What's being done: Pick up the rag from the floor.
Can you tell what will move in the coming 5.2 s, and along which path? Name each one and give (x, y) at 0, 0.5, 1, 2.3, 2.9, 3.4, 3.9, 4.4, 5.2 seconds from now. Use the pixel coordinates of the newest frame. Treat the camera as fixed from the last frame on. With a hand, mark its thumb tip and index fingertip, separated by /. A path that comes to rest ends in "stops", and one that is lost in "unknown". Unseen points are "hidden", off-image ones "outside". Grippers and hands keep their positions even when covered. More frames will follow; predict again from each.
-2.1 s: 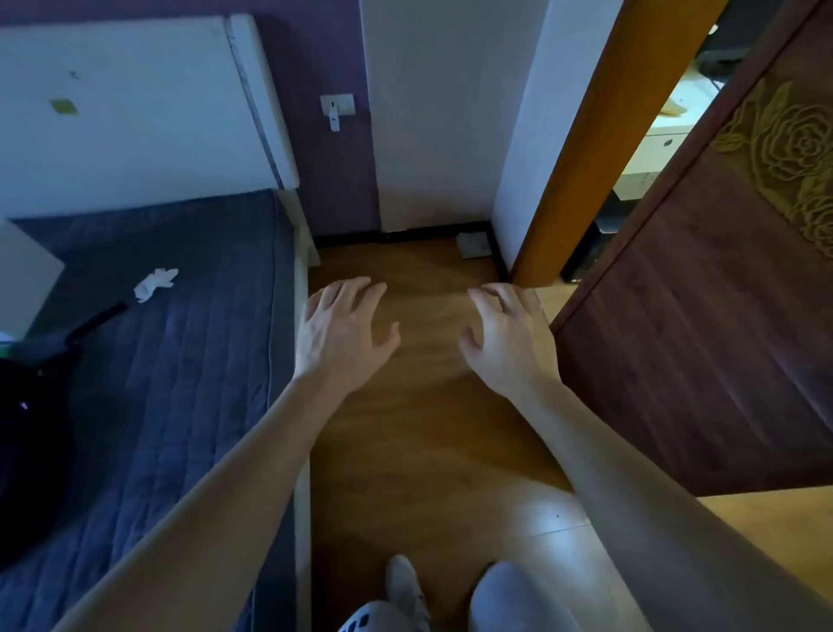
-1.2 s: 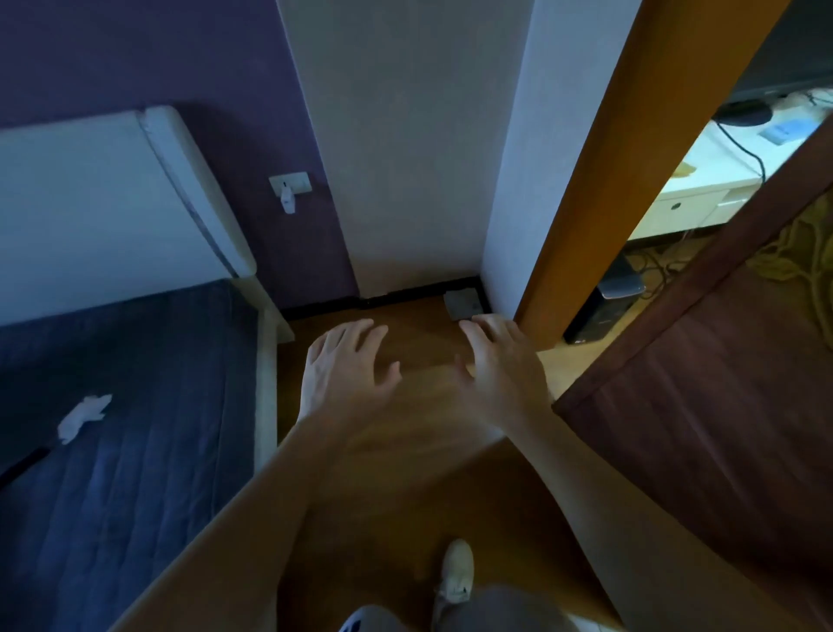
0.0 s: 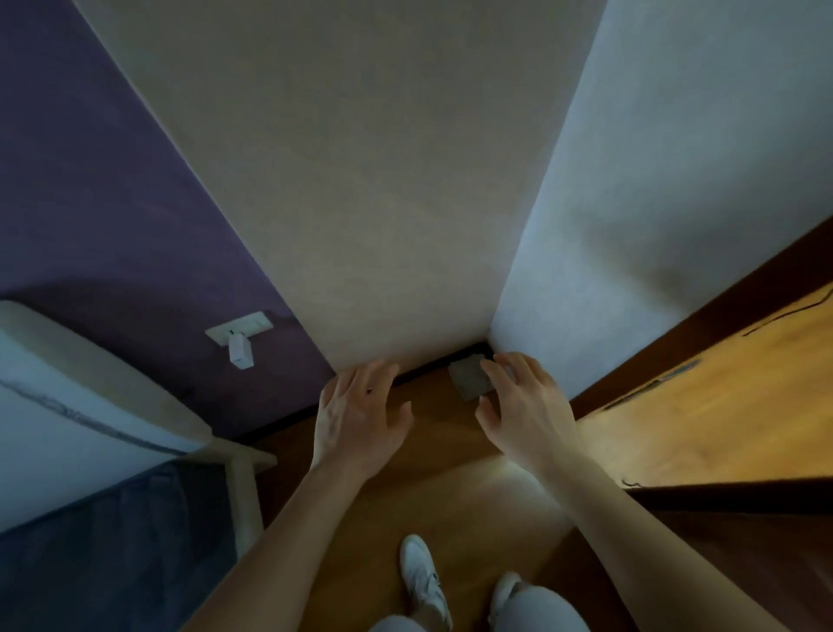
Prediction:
grey cloth rag: (470, 378) (470, 378) (470, 378) (461, 427) stops
left hand: (406, 402)/(391, 365) (435, 404)/(425, 379) (460, 429)/(457, 411) (441, 465)/(444, 448) (447, 448)/(455, 431) (445, 427)/(442, 431) (451, 432)/(458, 427) (452, 456)/(458, 437) (455, 436)/(452, 431)
right hand: (486, 398)/(490, 365) (490, 398)/(494, 375) (482, 434)/(484, 418) (460, 466)/(461, 448) (462, 453)/(465, 435) (472, 431)/(477, 424) (474, 422)/(476, 415) (459, 457)/(460, 439) (465, 430)/(467, 428)

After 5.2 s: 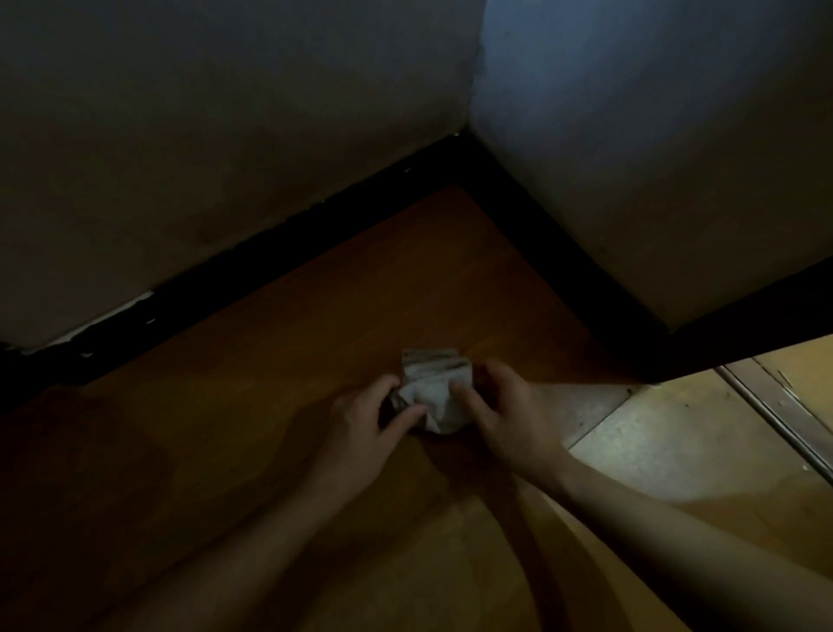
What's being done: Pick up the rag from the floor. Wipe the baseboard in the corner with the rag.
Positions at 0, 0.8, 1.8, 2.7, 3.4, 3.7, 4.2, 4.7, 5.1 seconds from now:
grey cloth rag: (435, 391) (431, 389) (151, 380) (141, 351) (185, 327) (199, 319) (183, 326) (162, 340) (214, 312)
left hand: (422, 408)/(411, 395) (413, 369)/(405, 350) (228, 511)/(193, 470) (216, 510)/(171, 477) (216, 509)/(166, 472) (215, 510)/(166, 472) (217, 507)/(167, 471) (213, 512)/(169, 472) (211, 512)/(170, 472)
right hand: (454, 383)/(456, 376) (423, 382)/(429, 370) (143, 390)/(152, 366) (149, 354)/(164, 341) (195, 329)/(206, 317) (212, 322)/(222, 309) (195, 330)/(208, 319) (173, 344)/(187, 331) (230, 315)/(239, 304)

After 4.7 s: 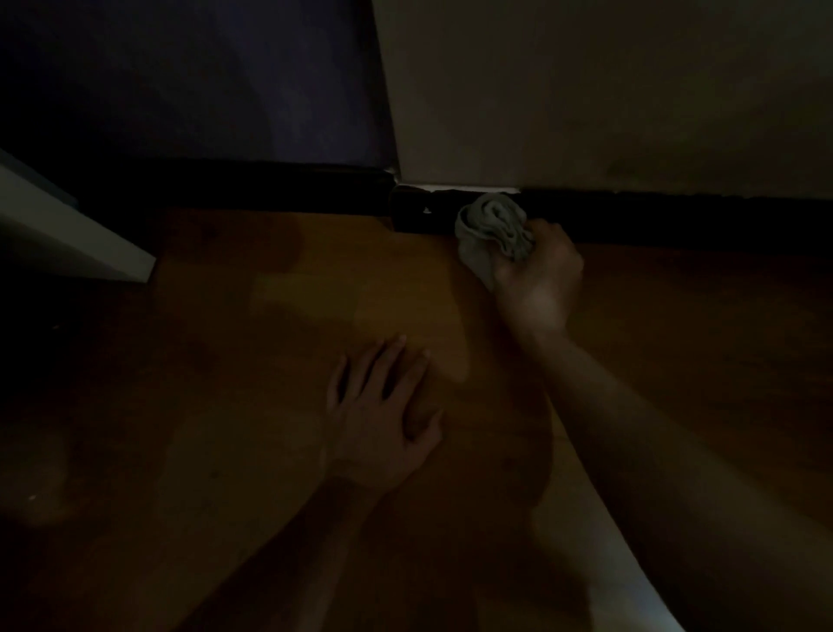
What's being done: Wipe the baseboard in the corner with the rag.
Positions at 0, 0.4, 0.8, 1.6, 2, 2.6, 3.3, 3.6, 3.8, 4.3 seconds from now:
grey cloth rag: (492, 237) (551, 241) (590, 243) (661, 248) (618, 244) (587, 240) (617, 242) (617, 243) (681, 246) (670, 246)
left hand: (434, 411)/(423, 351) (436, 411)/(425, 353) (483, 394)/(477, 341) stops
right hand: (500, 248)/(514, 243) (565, 254)/(575, 249) (599, 252)/(612, 251) (670, 258)/(679, 262) (628, 253)/(638, 252) (596, 253)/(606, 250) (626, 255)/(635, 251) (624, 252)/(635, 248) (691, 256)/(700, 255) (673, 255)/(681, 251)

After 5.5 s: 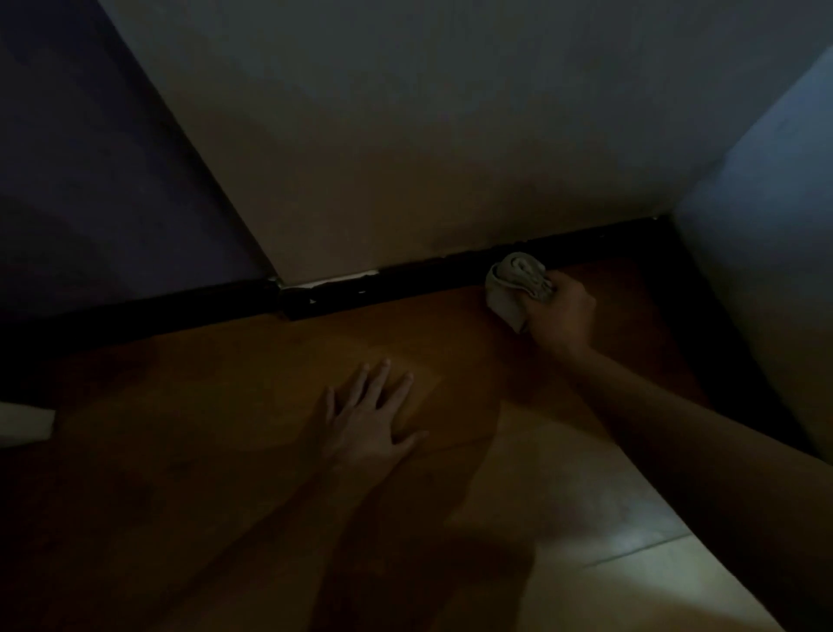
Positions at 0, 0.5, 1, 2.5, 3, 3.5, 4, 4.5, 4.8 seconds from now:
grey cloth rag: (517, 288) (544, 317) (524, 279) (529, 277) (502, 282) (560, 271) (547, 275) (578, 269) (588, 265)
left hand: (427, 430)/(409, 369) (435, 419)/(418, 360) (428, 416)/(417, 366) (422, 405)/(414, 364) (421, 407)/(416, 365) (460, 386)/(453, 355) stops
right hand: (521, 292)/(527, 289) (547, 318)/(554, 312) (532, 286)/(536, 284) (536, 283)/(542, 281) (511, 290)/(515, 291) (569, 277)/(574, 275) (556, 282)/(561, 281) (590, 272)/(590, 271) (599, 268)/(603, 265)

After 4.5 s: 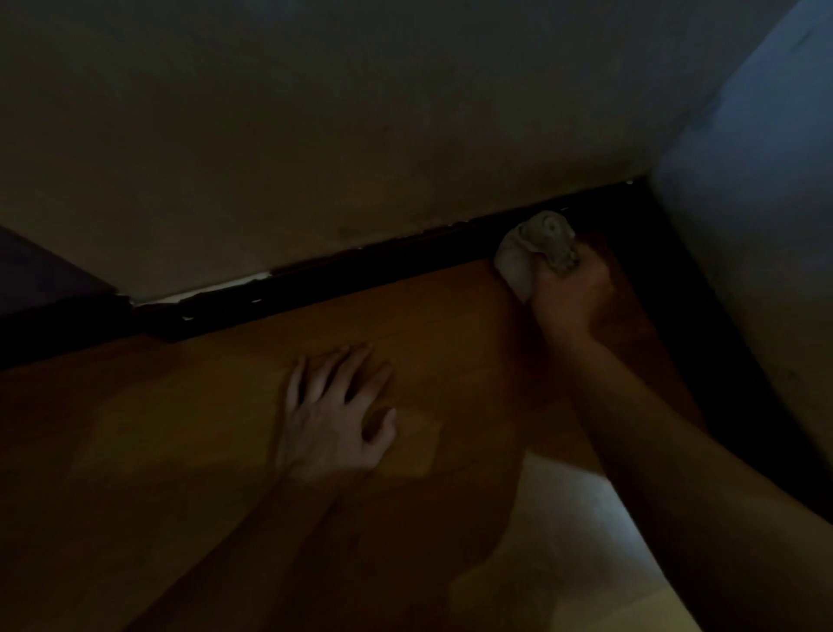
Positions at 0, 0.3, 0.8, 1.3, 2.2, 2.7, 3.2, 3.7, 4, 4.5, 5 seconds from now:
grey cloth rag: (535, 251) (547, 247) (507, 258) (503, 259) (568, 242) (607, 233) (589, 237) (542, 252) (642, 292) (679, 342) (628, 263)
left hand: (390, 413)/(386, 368) (388, 412)/(387, 367) (386, 411)/(386, 368) (385, 412)/(385, 369) (388, 412)/(385, 374) (488, 405)/(495, 348) (488, 397)/(496, 346) (495, 383)/(499, 351) (503, 369)/(526, 339) (482, 376)/(518, 345) (483, 374)/(524, 340)
right hand: (550, 256)/(550, 253) (561, 250)/(566, 245) (518, 264)/(517, 264) (516, 265)/(519, 268) (582, 245)/(576, 248) (617, 239)/(613, 244) (592, 235)/(590, 243) (541, 253)/(547, 249) (641, 286)/(651, 275) (675, 334)/(681, 344) (634, 270)/(634, 280)

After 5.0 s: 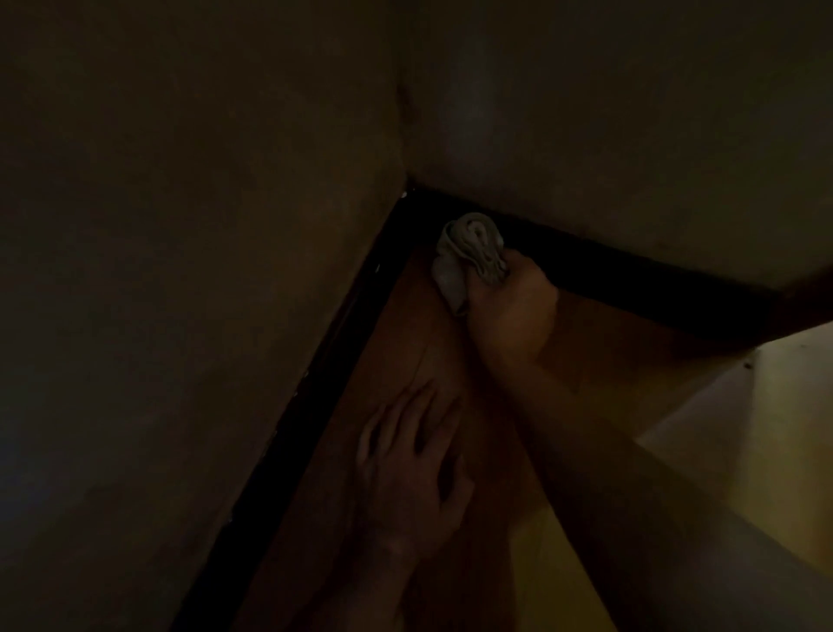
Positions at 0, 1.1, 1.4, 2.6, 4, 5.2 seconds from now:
grey cloth rag: (467, 258) (527, 274) (509, 269) (586, 297) (612, 307) (645, 317)
right hand: (478, 261)/(485, 265) (542, 279)/(546, 289) (521, 274)/(529, 278) (602, 297)/(605, 308) (628, 306)/(637, 306) (662, 321)/(678, 319)

